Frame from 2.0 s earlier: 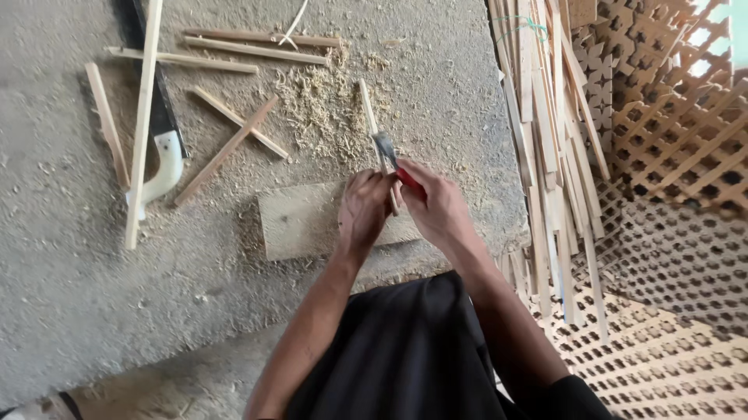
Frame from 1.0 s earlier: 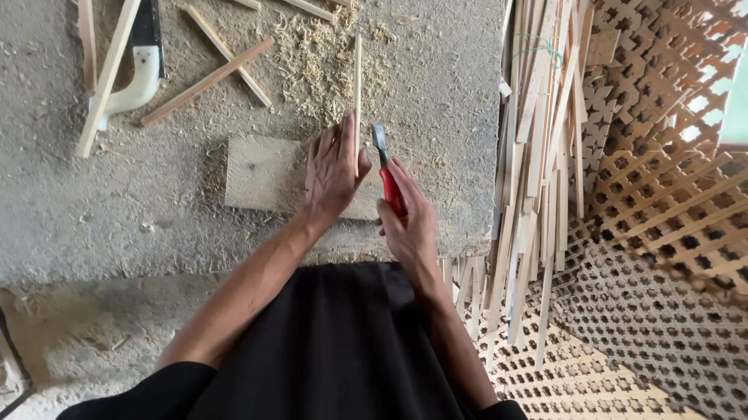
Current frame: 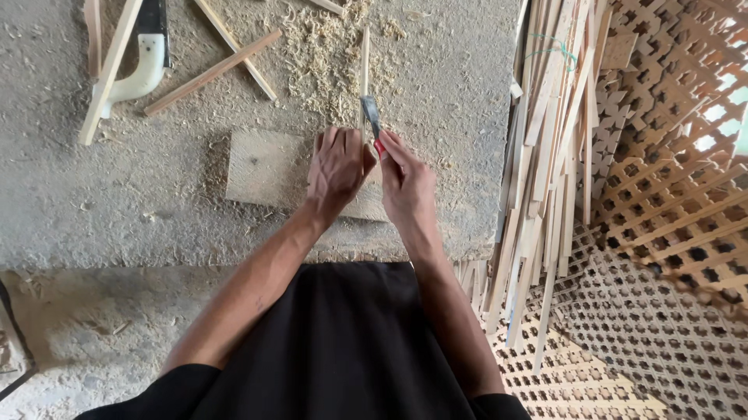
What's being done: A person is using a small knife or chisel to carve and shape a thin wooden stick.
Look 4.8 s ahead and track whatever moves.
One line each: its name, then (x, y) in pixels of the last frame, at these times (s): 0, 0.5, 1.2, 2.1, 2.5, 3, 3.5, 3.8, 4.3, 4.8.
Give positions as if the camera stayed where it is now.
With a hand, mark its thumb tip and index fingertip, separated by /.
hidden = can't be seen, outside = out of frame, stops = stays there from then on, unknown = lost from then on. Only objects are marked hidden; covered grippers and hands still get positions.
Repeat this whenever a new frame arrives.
red-handled chisel: (376, 133) (375, 118) (376, 117) (375, 111) (376, 122) (374, 124) (372, 115) stops
right hand: (386, 157)/(379, 134) (381, 142)/(376, 119) (382, 144)/(377, 119) (382, 135)/(376, 115) (382, 149)/(375, 124) (382, 154)/(375, 128) (374, 142)/(369, 119) (376, 150)/(373, 126) (373, 149)/(369, 119) (379, 147)/(373, 120)

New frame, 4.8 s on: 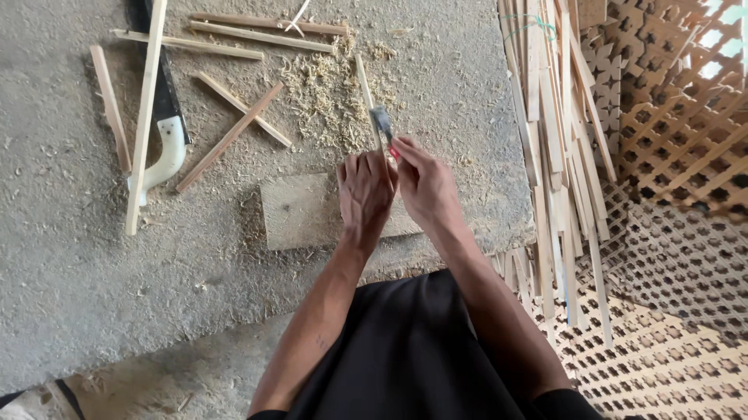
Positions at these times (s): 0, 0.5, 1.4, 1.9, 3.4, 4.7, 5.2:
red-handled chisel: (389, 140) (387, 136) (379, 120) (383, 137) (376, 114) (384, 134) (387, 128)
right hand: (402, 166)/(389, 143) (397, 160)/(386, 139) (387, 145)/(376, 121) (398, 160)/(385, 139) (388, 135)/(376, 117) (397, 158)/(384, 135) (398, 151)/(385, 129)

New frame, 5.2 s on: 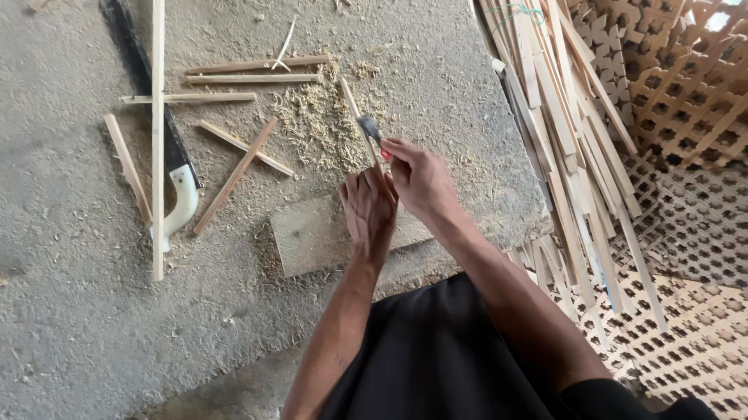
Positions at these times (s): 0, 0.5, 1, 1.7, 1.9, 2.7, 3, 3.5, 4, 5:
red-handled chisel: (380, 144) (379, 143) (376, 140) (376, 143) (369, 124) (365, 115) (388, 167) (417, 191) (421, 199) (427, 199)
thin pale wooden stick: (361, 126) (363, 129) (363, 129) (363, 132) (363, 129) (361, 130) (367, 131) (369, 137) (373, 140) (360, 139)
left hand: (385, 180)/(378, 187) (385, 181)/(379, 189) (388, 189)/(382, 188) (391, 185)/(381, 188) (388, 188)/(382, 188) (388, 181)/(383, 190) (388, 181)/(384, 191) (400, 174)/(384, 185) (397, 179)/(381, 184) (382, 177)/(370, 169)
right hand: (395, 163)/(378, 144) (394, 166)/(380, 145) (387, 163)/(369, 142) (387, 165)/(372, 146) (377, 149)/(365, 131) (373, 136)/(360, 117) (390, 174)/(378, 157) (422, 219)/(416, 190) (427, 231)/(418, 197) (438, 232)/(424, 197)

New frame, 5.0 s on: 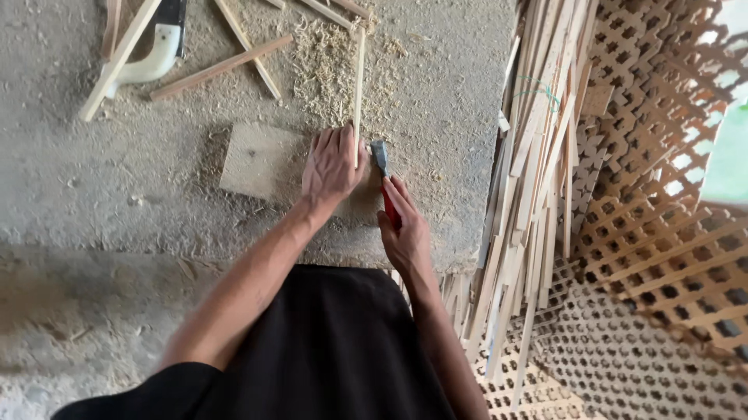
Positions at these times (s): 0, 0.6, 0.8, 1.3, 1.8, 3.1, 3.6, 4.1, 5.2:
red-handled chisel: (386, 183) (378, 183) (359, 186) (353, 172) (367, 143) (359, 143) (363, 130) (366, 118) (367, 111)
thin pale wooden stick: (358, 99) (350, 116) (349, 120) (356, 111) (364, 105) (361, 104) (363, 101) stops
left hand: (358, 145)/(351, 132) (341, 156)/(339, 132) (339, 158)/(341, 132) (340, 155)/(338, 131) (348, 157)/(348, 133) (349, 158)/(346, 130) (354, 156)/(349, 130) (348, 151)/(345, 130) (349, 150)/(344, 129)
right hand: (379, 217)/(384, 181) (367, 210)/(375, 177) (350, 219)/(366, 183) (341, 194)/(354, 165) (361, 171)/(369, 144) (352, 167)/(359, 141) (355, 154)/(364, 129) (357, 143)/(363, 119) (360, 133)/(368, 111)

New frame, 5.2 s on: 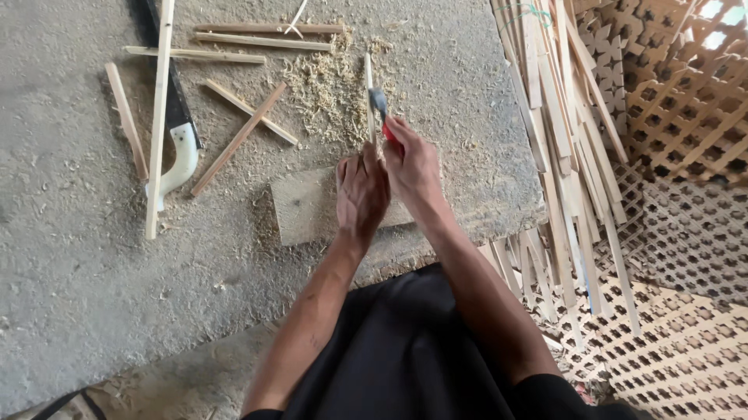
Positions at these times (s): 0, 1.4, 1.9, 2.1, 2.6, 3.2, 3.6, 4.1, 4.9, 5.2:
red-handled chisel: (385, 120) (387, 133) (384, 113) (386, 134) (386, 129) (388, 130) (387, 138) (384, 127) (378, 129) (376, 119)
right hand: (387, 143)/(385, 120) (391, 159)/(387, 134) (387, 139)/(384, 114) (390, 161)/(386, 134) (389, 157)/(386, 130) (390, 159)/(385, 133) (391, 166)/(387, 140) (387, 155)/(382, 129) (382, 153)/(378, 127) (382, 142)/(378, 119)

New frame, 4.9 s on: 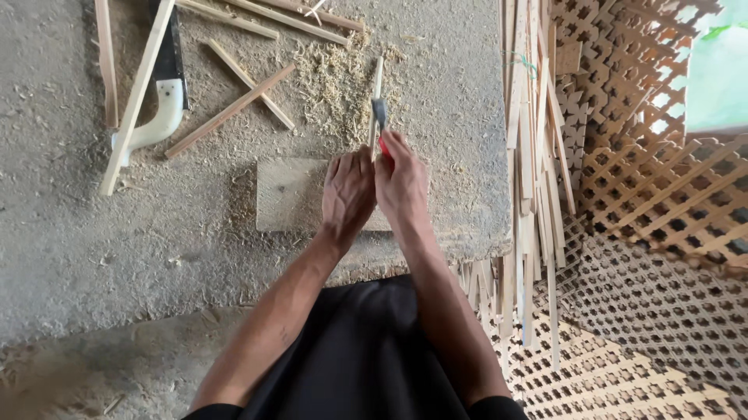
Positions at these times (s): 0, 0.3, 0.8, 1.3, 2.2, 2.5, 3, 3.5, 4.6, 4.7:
red-handled chisel: (382, 132) (382, 122) (382, 131) (385, 121) (386, 106) (392, 110) (395, 104) (397, 88) (401, 150) (401, 154)
right hand: (382, 156)/(383, 130) (384, 145)/(383, 122) (383, 157)/(381, 133) (380, 147)/(380, 122) (388, 131)/(384, 105) (396, 135)/(391, 110) (398, 130)/(394, 107) (400, 112)/(396, 90) (404, 173)/(401, 145) (401, 178)/(400, 149)

